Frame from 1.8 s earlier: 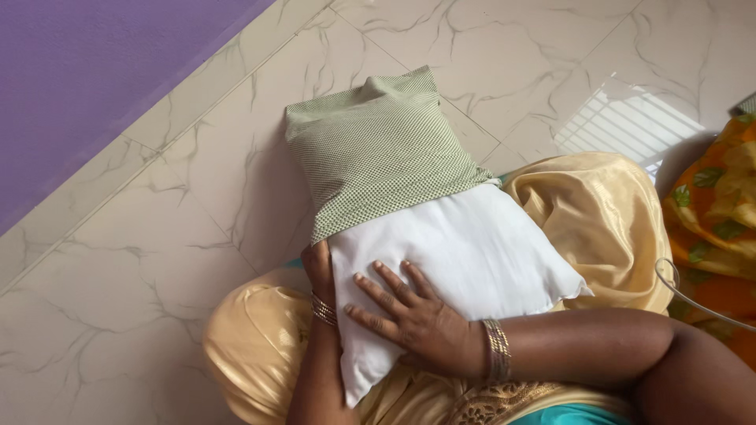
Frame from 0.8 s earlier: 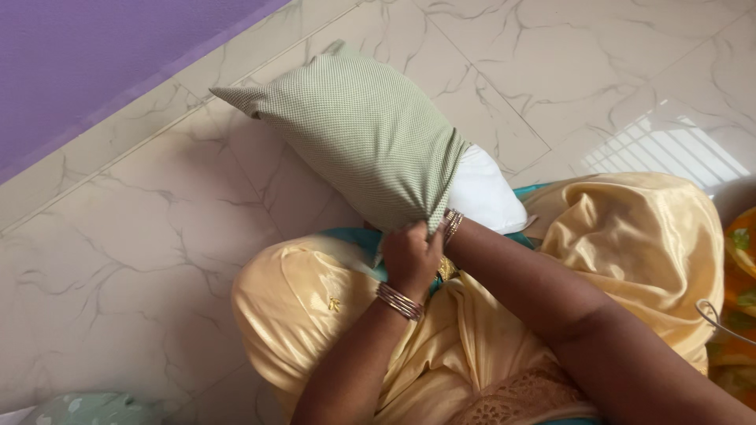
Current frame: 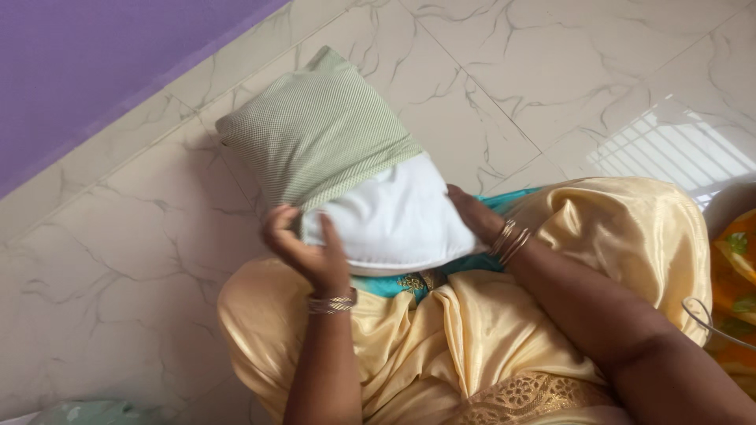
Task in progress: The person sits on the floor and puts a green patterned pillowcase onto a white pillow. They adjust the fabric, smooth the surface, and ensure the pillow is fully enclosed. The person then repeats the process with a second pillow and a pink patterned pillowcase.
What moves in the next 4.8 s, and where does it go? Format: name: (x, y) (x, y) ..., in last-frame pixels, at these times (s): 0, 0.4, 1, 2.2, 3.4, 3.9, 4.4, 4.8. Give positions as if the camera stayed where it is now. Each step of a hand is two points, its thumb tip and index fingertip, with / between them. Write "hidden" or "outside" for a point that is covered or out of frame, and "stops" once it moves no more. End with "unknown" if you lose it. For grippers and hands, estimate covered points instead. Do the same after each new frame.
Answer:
green checked pillowcase: (317, 136) (366, 130) (387, 131) (434, 140) (471, 106) (462, 105) (441, 127) (442, 124)
white pillow: (390, 218) (351, 228) (351, 230) (333, 224) (446, 222) (472, 209) (448, 209) (430, 209)
left hand: (323, 212)/(298, 211) (453, 293)/(435, 210) (412, 239)/(418, 217) (456, 214)/(448, 203) (408, 204)/(411, 199) (406, 198)/(407, 201) (473, 254)/(459, 259) (481, 269)/(466, 274)
right hand: (442, 194)/(437, 184) (432, 232)/(429, 208) (447, 202)/(450, 189) (441, 254)/(431, 264) (460, 195)/(450, 188) (428, 247)/(413, 218) (422, 208)/(415, 191) (425, 181)/(421, 161)

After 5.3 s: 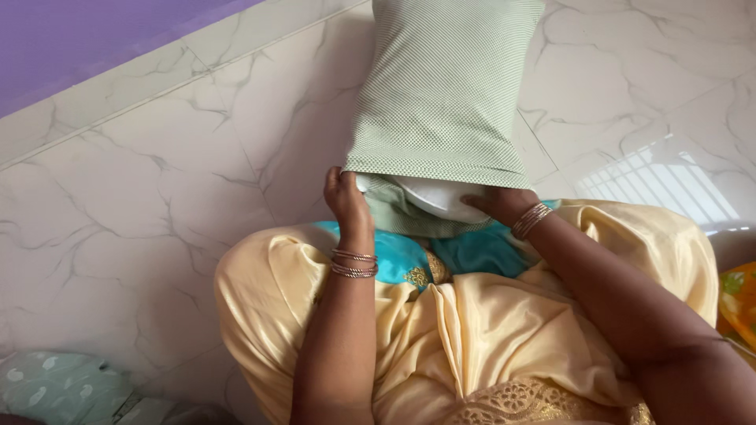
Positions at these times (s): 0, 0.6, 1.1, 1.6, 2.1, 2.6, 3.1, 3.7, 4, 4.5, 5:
green checked pillowcase: (446, 89) (443, 96) (436, 98) (431, 103) (438, 127) (435, 119) (462, 105) (475, 102) (477, 101) (459, 112) (466, 110)
white pillow: (435, 196) (442, 197) (426, 196) (403, 198) (404, 205) (405, 212) (444, 187) (480, 201) (479, 210) hidden hidden
left hand: (349, 171)/(354, 171) (431, 195)/(421, 210) (445, 204)/(442, 219) (441, 197)/(440, 198) (445, 218)/(438, 202) (451, 226)/(452, 208) (467, 223)/(464, 209) (448, 233)/(446, 226) (466, 224)/(463, 222) (373, 176)/(363, 181) (373, 179)/(368, 175)
right hand: (461, 200)/(469, 169) (466, 182)/(472, 162) (477, 199)/(487, 167) (437, 215)/(437, 207) (415, 309)/(411, 310) (455, 194)/(451, 191) (551, 136)/(548, 136) (498, 144)/(502, 133) (456, 183)/(459, 153) (477, 217)/(487, 206) (531, 171)/(538, 143)

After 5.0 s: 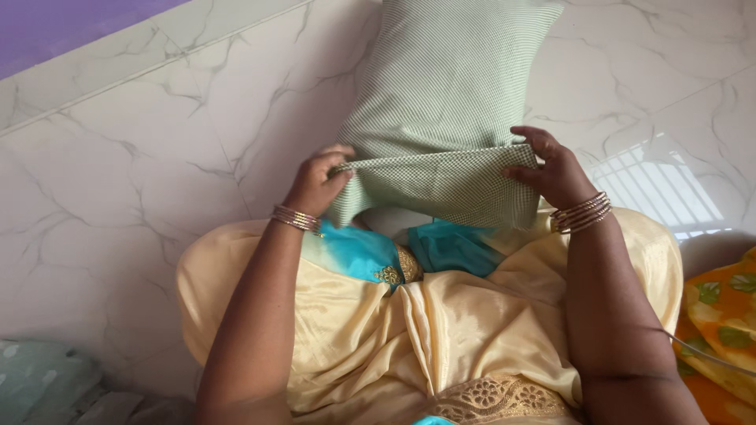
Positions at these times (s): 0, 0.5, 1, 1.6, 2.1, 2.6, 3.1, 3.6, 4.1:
green checked pillowcase: (446, 109) (439, 129) (438, 122) (441, 119) (443, 118) (442, 118) (445, 115) (450, 117) (463, 120)
left hand: (352, 174)/(347, 170) (376, 185)/(372, 193) (368, 186)/(353, 190) (368, 179)/(360, 170) (372, 197)/(373, 182) (369, 183)/(368, 177) (358, 167)/(351, 161) (402, 182)/(366, 136) (423, 215)/(396, 149)
right hand: (507, 172)/(515, 144) (509, 155)/(505, 157) (493, 157)/(497, 157) (494, 158)/(503, 156) (494, 158)/(501, 157) (496, 161)/(504, 151) (475, 171)/(498, 151) (442, 188)/(450, 198) (434, 195)/(444, 204)

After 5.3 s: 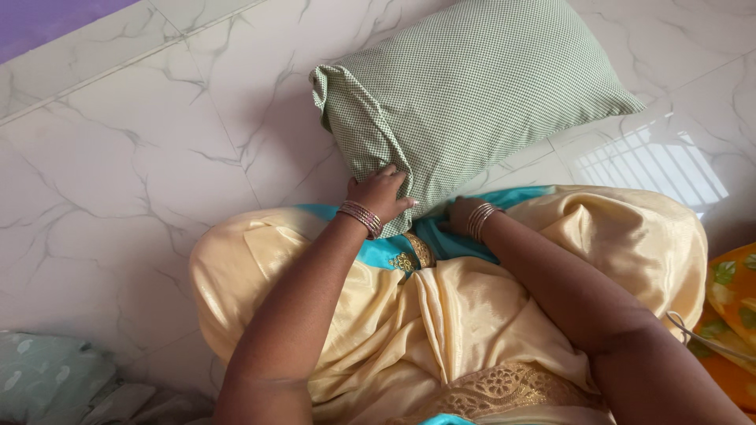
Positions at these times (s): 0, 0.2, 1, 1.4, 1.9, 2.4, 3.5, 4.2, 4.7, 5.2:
green checked pillowcase: (467, 97) (466, 97) (465, 98) (467, 98) (466, 98) (466, 99) (479, 85) (458, 88) (456, 96) (462, 94)
left hand: (415, 203)/(402, 173) (414, 204)/(402, 174) (413, 203)/(402, 176) (413, 203)/(403, 176) (412, 204)/(402, 178) (412, 204)/(402, 179) (410, 207)/(402, 162) (402, 203)/(397, 151) (402, 210)/(402, 161) (402, 209)/(400, 160)
right hand: (436, 228)/(445, 217) (430, 227)/(429, 228) (421, 224)/(431, 225) (437, 224)/(439, 223) (438, 224)/(441, 227) (436, 215)/(434, 216) (489, 111)/(517, 79) (409, 175)/(411, 138) (531, 93)/(563, 73) (436, 141)/(455, 101)

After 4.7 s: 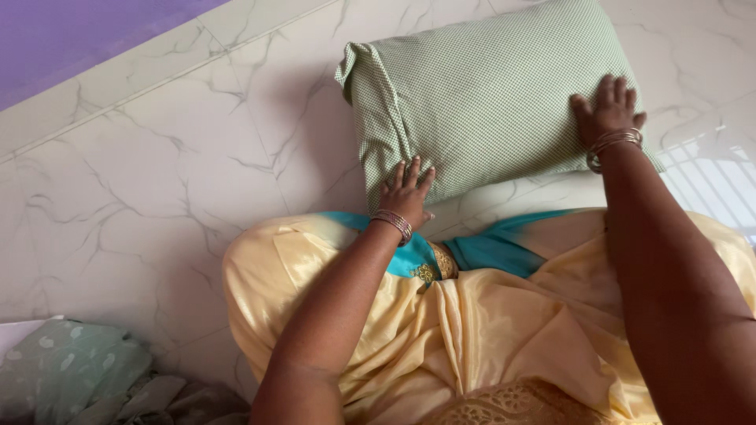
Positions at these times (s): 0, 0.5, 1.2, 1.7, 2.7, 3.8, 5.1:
green checked pillowcase: (490, 100) (497, 99) (487, 102) (483, 102) (465, 98) (477, 99) (468, 106)
left hand: (432, 215)/(433, 167) (432, 215)/(431, 165) (433, 216)/(431, 167) (442, 205)/(422, 160) (405, 130)/(376, 120) (439, 151)/(393, 122) (439, 155)/(394, 124)
right hand: (572, 96)/(609, 74) (468, 146)/(490, 106) (554, 98)/(592, 77) (551, 103)/(588, 90) (520, 126)/(560, 103) (451, 163)/(464, 122) (554, 106)/(585, 95)

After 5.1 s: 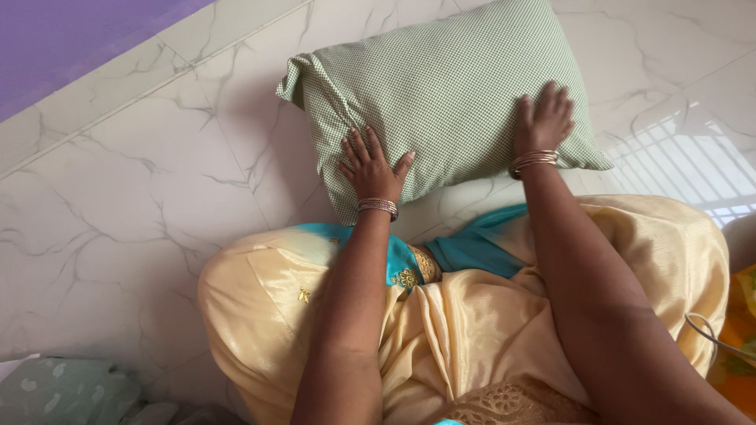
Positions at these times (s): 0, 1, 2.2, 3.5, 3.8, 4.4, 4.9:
green checked pillowcase: (439, 104) (439, 107) (423, 73) (461, 121) (464, 121) (465, 121) (459, 128)
left hand: (415, 155)/(368, 127) (414, 157)/(370, 126) (319, 138)/(295, 121) (390, 131)/(357, 105) (417, 140)/(389, 112) (424, 157)/(379, 129) (406, 218)/(374, 164)
right hand: (524, 96)/(554, 82) (522, 108)/(565, 88) (590, 71)/(599, 52) (503, 96)/(523, 68) (415, 161)/(415, 129) (454, 145)/(473, 104) (525, 163)/(562, 118)

